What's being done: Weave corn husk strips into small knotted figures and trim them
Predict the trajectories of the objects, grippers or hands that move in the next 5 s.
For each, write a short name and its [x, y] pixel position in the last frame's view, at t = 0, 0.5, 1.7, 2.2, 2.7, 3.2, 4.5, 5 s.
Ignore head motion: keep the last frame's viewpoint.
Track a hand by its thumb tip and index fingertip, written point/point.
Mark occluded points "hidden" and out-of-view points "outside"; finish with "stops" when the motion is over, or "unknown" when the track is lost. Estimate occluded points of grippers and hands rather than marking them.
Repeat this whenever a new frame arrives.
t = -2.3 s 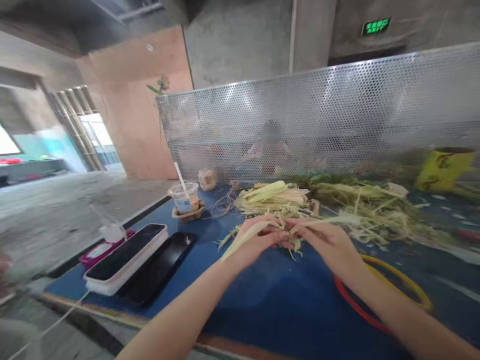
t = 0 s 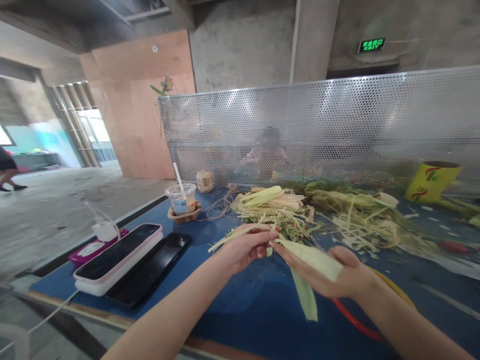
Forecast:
pale green knotted corn husk strips: [281, 241] [281, 236] [289, 246] [289, 246] [288, 257] [290, 268] stops
left hand: [280, 234]/[280, 233] [280, 235]/[279, 236] [290, 258]/[292, 255] [291, 254]/[285, 261] [289, 261]/[279, 265] [298, 276]/[280, 271] [292, 272]/[289, 271] [288, 266]/[283, 264]

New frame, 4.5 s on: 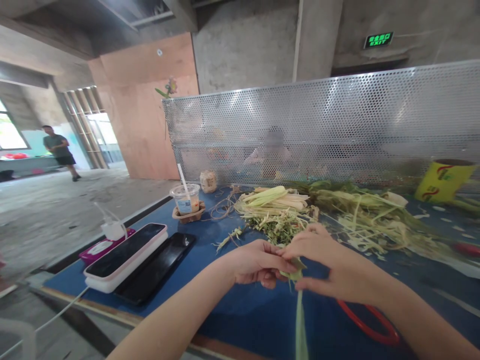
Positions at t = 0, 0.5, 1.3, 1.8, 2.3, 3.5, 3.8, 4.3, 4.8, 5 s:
pale green knotted corn husk strips: [295, 269] [294, 267] [296, 270] [302, 271] [305, 277] [293, 266] [286, 260] [291, 252] [282, 237] [282, 236]
left hand: [296, 272]/[293, 271] [292, 266]/[286, 264] [293, 276]/[290, 275] [305, 280]/[297, 274] [309, 285]/[301, 282] [300, 262]/[294, 268] [300, 258]/[291, 266] [299, 254]/[289, 261] [285, 232]/[278, 242] [284, 231]/[278, 241]
right hand: [299, 289]/[285, 265] [311, 275]/[280, 262] [293, 281]/[283, 264] [284, 232]/[295, 249] [289, 233]/[279, 220] [296, 263]/[299, 273] [296, 265]/[291, 274] [297, 256]/[287, 248] [288, 260]/[304, 274] [282, 253]/[286, 269]

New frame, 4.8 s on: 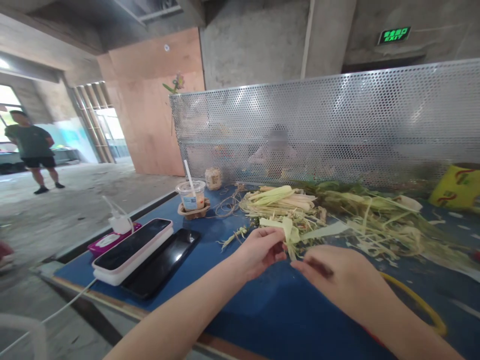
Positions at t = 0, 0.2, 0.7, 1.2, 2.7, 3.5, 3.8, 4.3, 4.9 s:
pale green knotted corn husk strips: [290, 237] [290, 237] [291, 232] [298, 238] [300, 247] [306, 234] [314, 232] [318, 231] [318, 228]
left hand: [295, 232]/[286, 242] [293, 232]/[286, 241] [283, 225]/[284, 231] [291, 226]/[290, 236] [293, 230]/[288, 238] [300, 248]/[296, 243] [322, 270]/[314, 269] [325, 284]/[317, 294] [287, 221]/[280, 243]
right hand: [296, 261]/[313, 276] [290, 254]/[293, 270] [297, 261]/[293, 262] unknown

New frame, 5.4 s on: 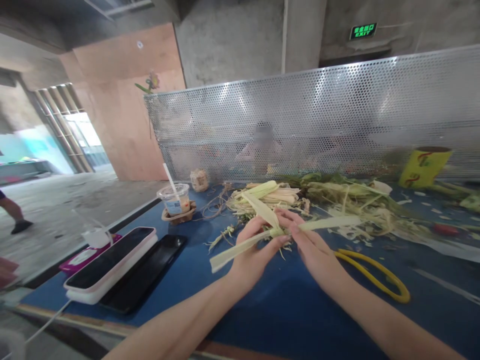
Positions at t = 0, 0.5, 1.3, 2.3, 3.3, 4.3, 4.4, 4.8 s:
pale green knotted corn husk strips: [277, 231] [279, 231] [273, 244] [281, 241] [283, 239] [276, 244] [276, 244] [281, 237]
left hand: [287, 236]/[283, 228] [283, 232]/[285, 238] [272, 223]/[271, 234] [276, 246]/[273, 239] [290, 257]/[285, 267] [277, 232]/[276, 241] [277, 233]/[275, 239] [277, 233]/[280, 239]
right hand: [288, 225]/[268, 217] [292, 220]/[272, 214] [272, 239]/[269, 254] [277, 236]/[278, 238] [280, 235]/[280, 232] [269, 247]/[271, 257] [268, 246]/[272, 260] [292, 219]/[272, 235]

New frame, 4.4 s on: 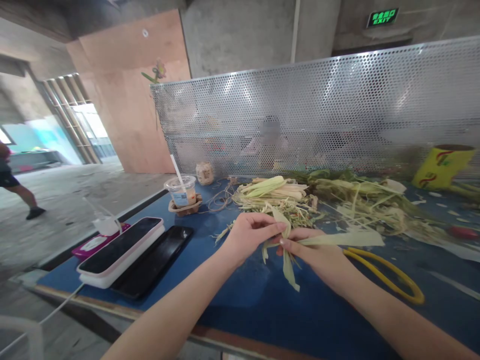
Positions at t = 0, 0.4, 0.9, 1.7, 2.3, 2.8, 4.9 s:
pale green knotted corn husk strips: [285, 238] [290, 232] [288, 244] [288, 230] [286, 230] [294, 230] [290, 232]
left hand: [288, 227]/[284, 234] [287, 227]/[289, 234] [293, 246]/[293, 251] [293, 237]/[286, 238] [284, 237]/[278, 220] [297, 243]/[278, 224] [276, 215]/[285, 229]
right hand: [277, 240]/[280, 254] [303, 214]/[280, 230] [299, 218]/[296, 241] [300, 217]/[307, 245] [283, 236]/[285, 234] [290, 229]/[291, 233] [298, 223]/[283, 234]

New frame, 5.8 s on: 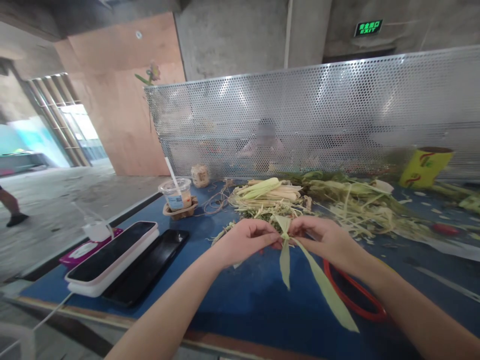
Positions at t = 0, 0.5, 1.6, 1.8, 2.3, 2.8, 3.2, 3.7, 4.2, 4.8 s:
pale green knotted corn husk strips: [286, 237] [283, 239] [286, 240] [288, 241] [287, 235] [290, 246] [292, 246] [292, 253] [285, 236] [275, 229]
left hand: [282, 238]/[283, 246] [290, 245]/[286, 256] [290, 248]/[291, 254] [293, 252]/[286, 254] [292, 240]/[291, 235] [299, 251]/[293, 262] [302, 254]/[295, 263] [303, 258]/[295, 271] [290, 230]/[288, 243] [279, 219]/[278, 227]
right hand: [289, 239]/[288, 239] [291, 238]/[284, 233] [293, 234]/[288, 236] [286, 234]/[288, 237] [290, 226]/[291, 223] [289, 229]/[299, 239] [288, 228]/[295, 235] [285, 232]/[291, 242] [300, 215]/[283, 226] [284, 248]/[272, 251]

